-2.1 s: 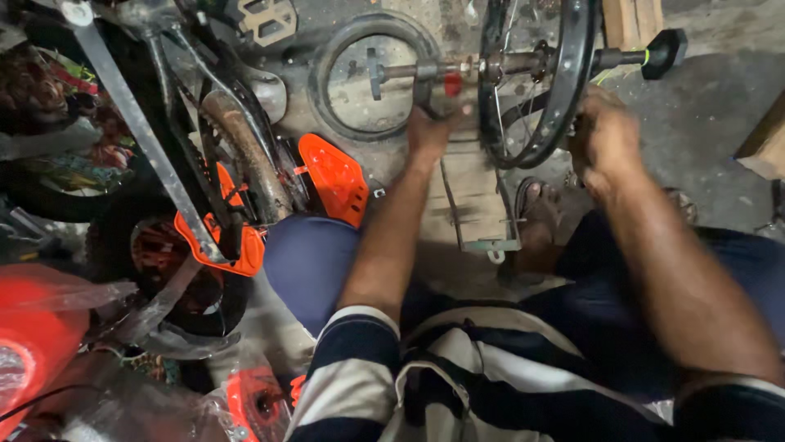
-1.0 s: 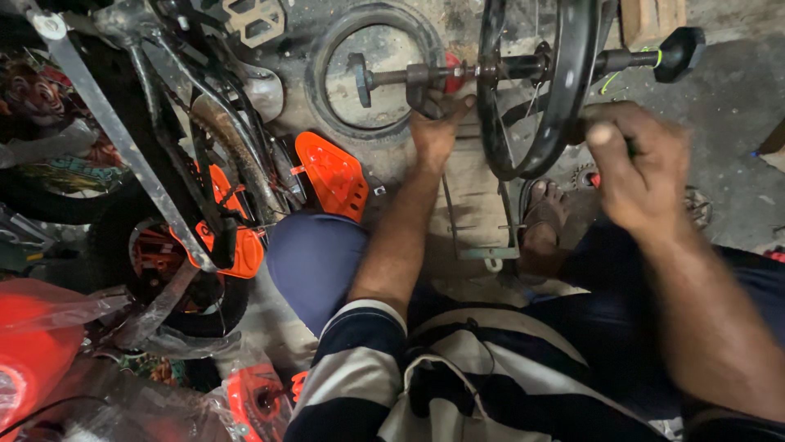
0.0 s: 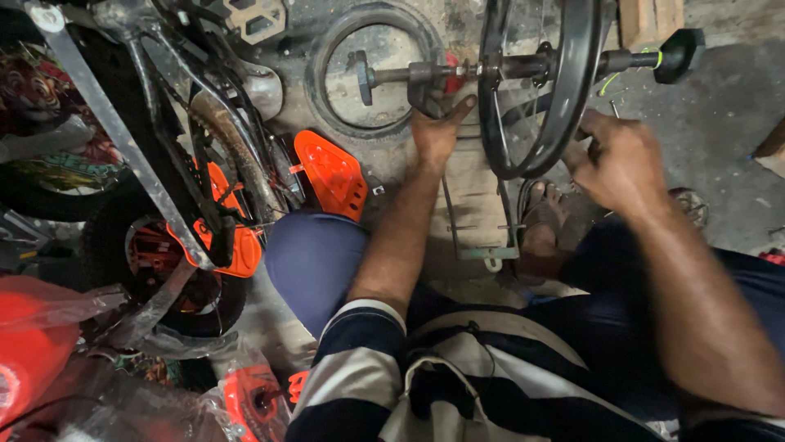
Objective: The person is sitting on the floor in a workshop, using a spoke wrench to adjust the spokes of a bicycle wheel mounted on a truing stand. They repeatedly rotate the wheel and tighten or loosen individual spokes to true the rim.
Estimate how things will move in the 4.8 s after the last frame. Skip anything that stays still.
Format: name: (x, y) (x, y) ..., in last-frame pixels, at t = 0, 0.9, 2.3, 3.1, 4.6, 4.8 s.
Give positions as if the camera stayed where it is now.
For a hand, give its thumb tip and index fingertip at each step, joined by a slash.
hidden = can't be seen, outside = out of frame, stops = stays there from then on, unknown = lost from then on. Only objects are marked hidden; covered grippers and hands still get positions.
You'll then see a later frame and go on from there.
black spoked bicycle wheel: (537, 66) (554, 62) (543, 65) (561, 64) (544, 64) (508, 62)
left hand: (472, 100)/(446, 81) (494, 107)/(477, 104) (517, 219)/(491, 186) (545, 191)/(528, 167) (500, 124)/(498, 112) (482, 135)/(470, 84)
right hand: (574, 147)/(574, 123) (515, 104)/(518, 92) (507, 107)/(513, 97) (507, 109)/(514, 91) (506, 116)/(507, 100) (505, 143)/(522, 135)

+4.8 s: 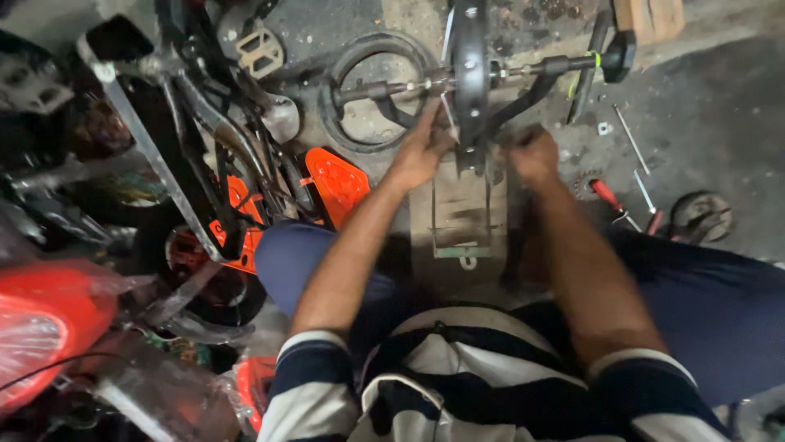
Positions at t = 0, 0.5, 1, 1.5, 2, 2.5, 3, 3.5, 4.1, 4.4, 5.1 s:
black spoked bicycle wheel: (470, 74) (494, 52) (502, 50) (505, 49) (506, 49) (507, 48) (493, 54) (510, 50) (511, 45) (504, 48) (496, 42)
round silver spoke wrench: hidden hidden (481, 129) (491, 128) (492, 121) (499, 130) (482, 141) (510, 133) (495, 128) (484, 133) hidden
left hand: (452, 139)/(442, 96) (466, 114)/(466, 100) (476, 115)/(475, 95) (480, 112)/(474, 92) (478, 112)/(475, 94) (478, 112)/(474, 93) (475, 109)/(473, 99) (468, 110)/(465, 103) (478, 113)/(473, 113) (476, 113)/(473, 109) (485, 128)/(480, 109)
right hand: (497, 150)/(515, 142) (504, 132)/(501, 121) (489, 126)/(489, 117) (490, 124)/(492, 116) (495, 121)/(497, 107) (497, 133)/(499, 118) (473, 139)/(483, 118) (505, 147)/(509, 130) (504, 124)/(505, 123) (490, 131)/(491, 117) (494, 136)/(493, 138)

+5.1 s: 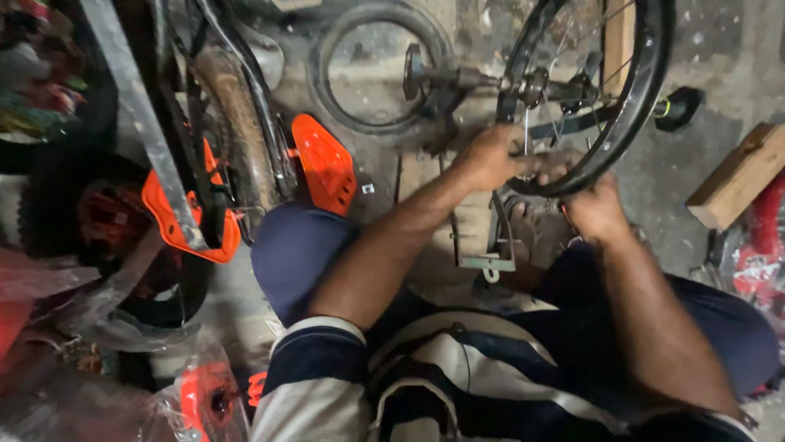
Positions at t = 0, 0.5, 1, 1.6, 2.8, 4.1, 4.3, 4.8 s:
black spoked bicycle wheel: (584, 86) (577, 86) (574, 88) (571, 88) (573, 99) stops
left hand: (539, 165)/(528, 142) (534, 171)/(523, 159) (536, 165)/(524, 119) (533, 174)/(533, 152) (520, 150)/(519, 137) (530, 147)/(506, 108) stops
right hand: (550, 177)/(548, 178) (530, 202)/(532, 187) (527, 204)/(532, 194) (558, 195)/(553, 178) (521, 173)/(530, 154) (526, 166)/(528, 153) (522, 163)/(527, 150) (533, 162)/(533, 145)

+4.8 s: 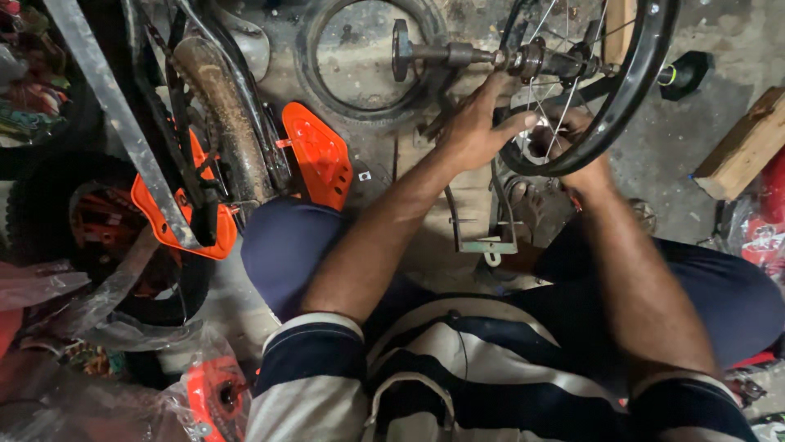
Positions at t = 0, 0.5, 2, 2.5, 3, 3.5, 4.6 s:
black spoked bicycle wheel: (583, 61) (582, 62) (601, 51) (641, 62) (644, 63) (606, 62) (538, 58)
left hand: (533, 121)/(510, 74) (533, 119)/(511, 74) (558, 88)/(544, 65) (667, 15)/outside (627, 123)/(595, 67) (567, 123)/(551, 111) (482, 173)/(472, 162)
right hand: (539, 132)/(540, 114) (525, 132)/(527, 122) (535, 122)/(540, 112) (519, 107)/(530, 90) (526, 105)/(536, 90) (515, 103)/(525, 94) (507, 104)/(519, 94)

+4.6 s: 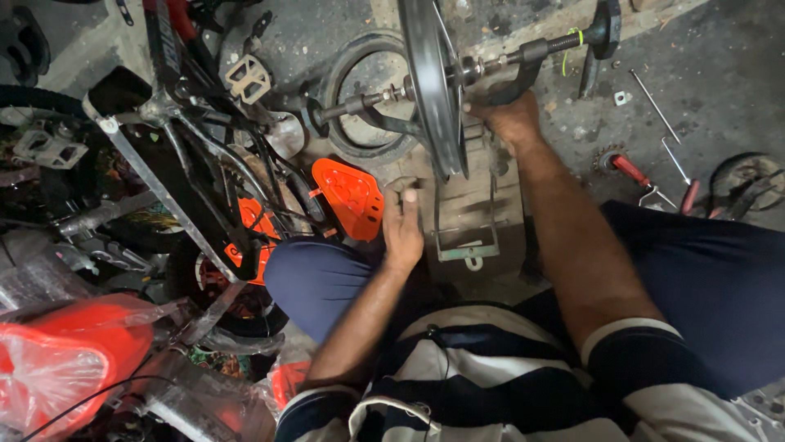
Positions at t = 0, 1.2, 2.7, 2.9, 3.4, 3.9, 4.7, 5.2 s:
black spoked bicycle wheel: (434, 76) (435, 76) (438, 75) (437, 75) (434, 74) (466, 71) (473, 53) (465, 61)
left hand: (412, 192)/(414, 182) (457, 198)/(427, 167) (450, 182)/(440, 174) (453, 182)/(441, 174) (438, 179)/(431, 166) (449, 137)/(433, 104) (452, 118)/(445, 94) (447, 121)/(444, 104)
right hand: (468, 108)/(485, 92) (468, 107)/(486, 93) (472, 106)/(486, 94) (470, 106)/(483, 94) (469, 105)/(487, 98) (523, 120)/(525, 109) (486, 130)/(480, 113) (472, 142)/(473, 120)

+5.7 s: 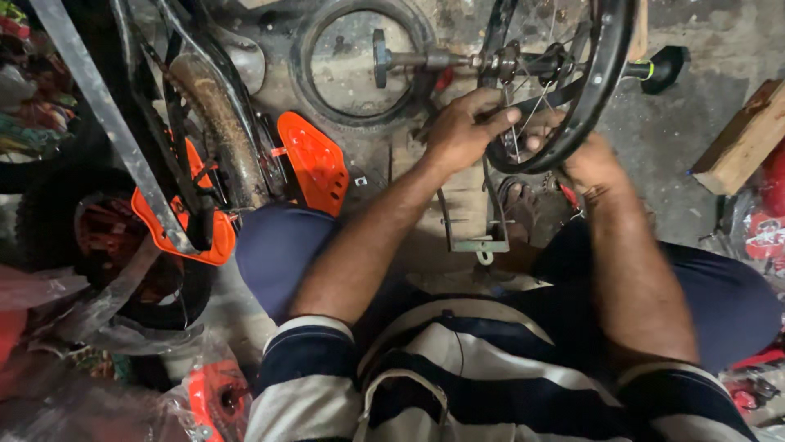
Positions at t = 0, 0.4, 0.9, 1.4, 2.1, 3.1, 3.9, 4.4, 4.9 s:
round silver spoke wrench: (520, 144) (523, 140) (518, 139) (547, 121) (520, 128) hidden (522, 140) (526, 146) hidden
left hand: (517, 115)/(501, 100) (518, 111)/(504, 105) (508, 104)/(502, 95) (504, 110)/(504, 98) (514, 130)/(510, 114) (518, 129)/(496, 103) (522, 116)/(492, 67) (524, 117)/(491, 70) (536, 116)/(509, 90)
right hand: (529, 142)/(531, 127) (541, 145)/(531, 129) (514, 153)/(524, 142) (553, 128)/(559, 114) (531, 146)/(529, 133) (519, 148)/(515, 127) (514, 128)/(522, 118) (516, 130)/(518, 124) (523, 133)/(523, 122)

